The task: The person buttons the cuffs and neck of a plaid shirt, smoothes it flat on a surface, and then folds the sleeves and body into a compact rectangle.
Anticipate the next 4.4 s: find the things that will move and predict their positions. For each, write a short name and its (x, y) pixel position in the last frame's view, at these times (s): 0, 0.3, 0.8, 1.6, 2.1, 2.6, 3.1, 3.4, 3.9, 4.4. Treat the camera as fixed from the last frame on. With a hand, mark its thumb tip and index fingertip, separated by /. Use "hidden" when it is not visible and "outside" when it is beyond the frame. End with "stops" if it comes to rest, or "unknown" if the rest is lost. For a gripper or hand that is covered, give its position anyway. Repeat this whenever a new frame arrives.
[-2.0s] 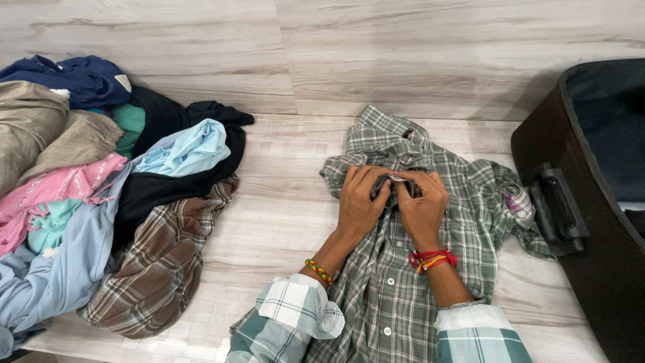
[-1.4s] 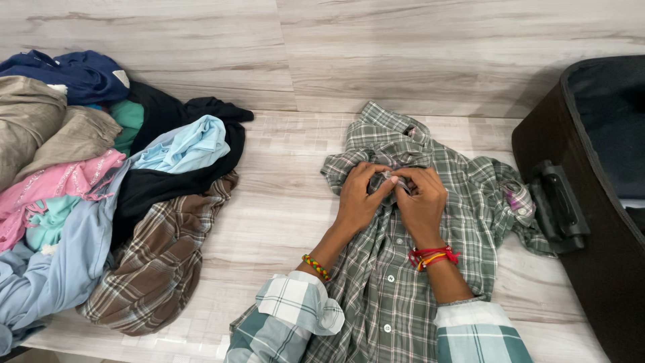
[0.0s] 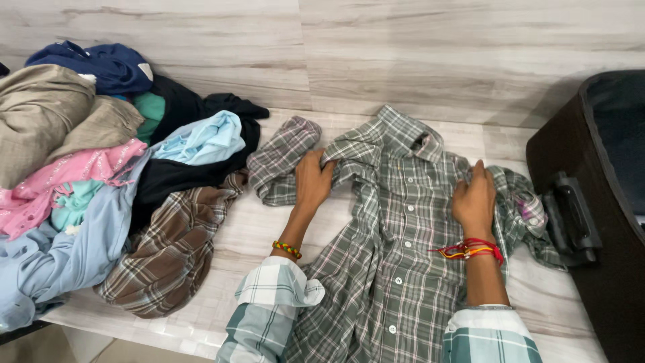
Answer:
green plaid button-up shirt: (400, 264) (397, 262) (404, 249) (355, 292) (396, 260) (368, 251) (366, 250) (368, 251) (365, 252) (361, 244)
left hand: (335, 158)/(326, 146) (278, 129)/(288, 128) (158, 72)/(166, 75) (401, 188)/(394, 151) (280, 249)/(278, 230) (234, 180)/(224, 162) (277, 206)/(267, 206) (288, 199)/(280, 206) (150, 139)/(160, 155) (72, 134)/(90, 149)
right hand: (460, 180)/(479, 160) (489, 169)/(502, 166) (584, 118)/(611, 97) (411, 172)/(395, 156) (561, 126)/(572, 101) (510, 194)/(518, 138) (501, 158)/(522, 135) (454, 183)/(488, 168) (643, 102)/(619, 104) outside

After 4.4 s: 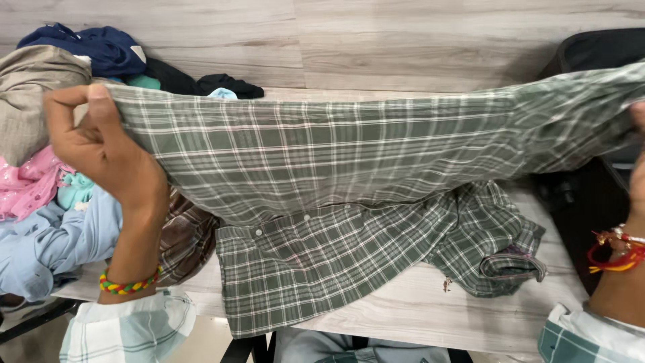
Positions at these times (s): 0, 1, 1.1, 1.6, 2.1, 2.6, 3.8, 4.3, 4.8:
green plaid button-up shirt: (368, 192) (381, 216) (375, 208) (376, 184) (376, 173) (377, 174) (381, 173) (383, 172) (385, 181)
left hand: (97, 92)/(112, 110) (245, 52)/(237, 60) (262, 75)/(254, 80) (338, 132)/(326, 102) (337, 120)/(324, 94) (334, 122)/(320, 96) (361, 266)/(368, 217) (351, 218)/(349, 214) (388, 273)/(380, 249)
right hand: (638, 64)/(622, 63) (557, 48)/(576, 28) (494, 82)/(507, 62) (423, 116)/(442, 91) (425, 104)/(445, 77) (416, 104)/(432, 80) (463, 199)/(474, 190) (455, 286)/(473, 275) (508, 258)/(493, 251)

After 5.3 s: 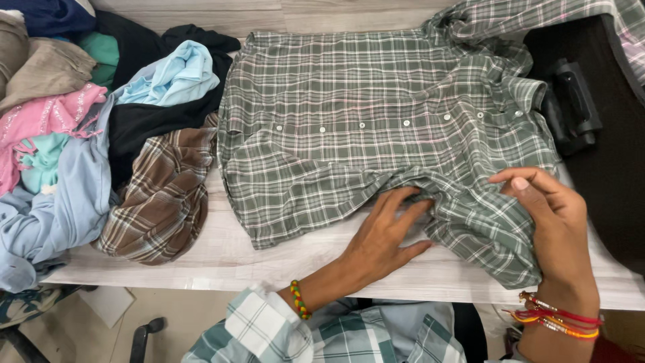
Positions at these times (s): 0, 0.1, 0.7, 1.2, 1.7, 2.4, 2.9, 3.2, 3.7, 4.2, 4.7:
green plaid button-up shirt: (381, 131) (380, 131) (377, 137) (381, 134) (372, 144) (374, 138) (368, 132) (367, 134) (364, 139) (367, 149) (368, 148)
left hand: (426, 245)/(424, 211) (432, 231)/(436, 213) (447, 232)/(451, 225) (399, 313)/(430, 226) (447, 123)/(444, 40) (300, 224)/(303, 208) (287, 224)/(282, 202) (256, 225)/(267, 209) (193, 222)/(212, 209) (405, 281)/(408, 242) (421, 278)/(418, 273)
right hand: (516, 181)/(494, 181) (513, 180)/(488, 183) (516, 183)/(486, 184) (479, 210)/(469, 202) (452, 239)/(483, 168) (535, 197)/(544, 174) (537, 198)/(555, 176) (551, 197)/(549, 190) (497, 202)/(494, 195) (488, 223)/(489, 213) (479, 243)/(490, 206)

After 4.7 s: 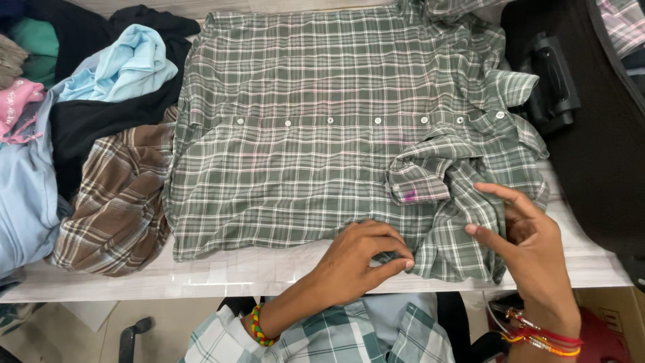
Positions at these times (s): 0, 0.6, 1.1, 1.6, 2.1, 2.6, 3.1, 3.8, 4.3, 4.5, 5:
green plaid button-up shirt: (351, 129) (345, 120) (347, 120) (345, 124) (346, 125) (348, 133) (358, 145) (353, 133) stops
left hand: (409, 268)/(406, 262) (409, 275)/(405, 264) (420, 257)/(408, 248) (420, 257)/(399, 254) (380, 262)/(371, 239) (330, 268)/(319, 220) (380, 86)/(367, 58) (363, 82)/(359, 48) (377, 95)/(365, 78) (358, 75)/(349, 71) (362, 74)/(356, 77)
right hand: (470, 227)/(482, 187) (450, 86)/(453, 82) (418, 193)/(430, 177) (473, 193)/(485, 173) (475, 197)/(484, 183) (482, 193)/(506, 164) (401, 77)/(405, 70) (412, 81)/(405, 64) (409, 75)/(405, 73) (418, 69)/(413, 64) (397, 84)/(390, 82)

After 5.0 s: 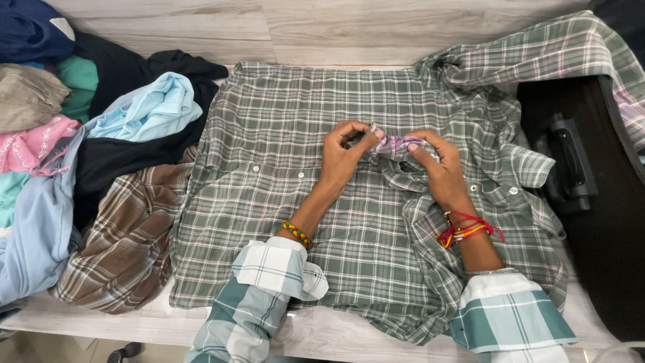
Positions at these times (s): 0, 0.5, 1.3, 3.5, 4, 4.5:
green plaid button-up shirt: (364, 190) (364, 191) (361, 203) (352, 224) (337, 246) (334, 265)
left hand: (378, 133)/(372, 135) (371, 128)/(371, 122) (361, 47)/(342, 25) (263, 268)/(261, 221) (277, 275)/(273, 226) (277, 273)/(270, 225)
right hand: (411, 147)/(405, 143) (437, 135)/(415, 135) (492, 198)/(488, 184) (439, 229)/(453, 214) unknown

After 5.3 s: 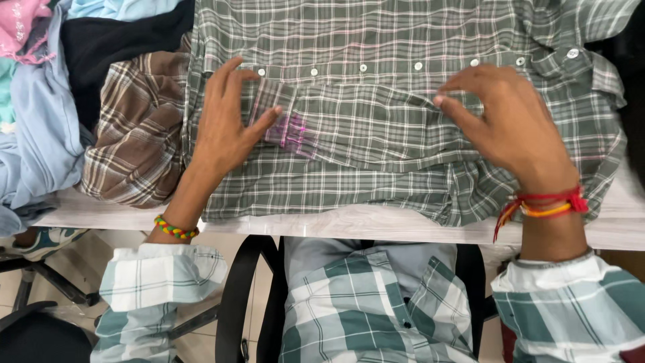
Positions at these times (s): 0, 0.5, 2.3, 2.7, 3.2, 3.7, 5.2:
green plaid button-up shirt: (381, 86) (380, 80) (392, 71) (385, 95) (383, 90) (378, 88) (381, 78)
left hand: (278, 113)/(254, 76) (292, 98)/(277, 52) outside outside outside outside (423, 144)/(440, 79)
right hand: (440, 105)/(448, 89) (419, 85)/(441, 38) outside outside outside outside outside

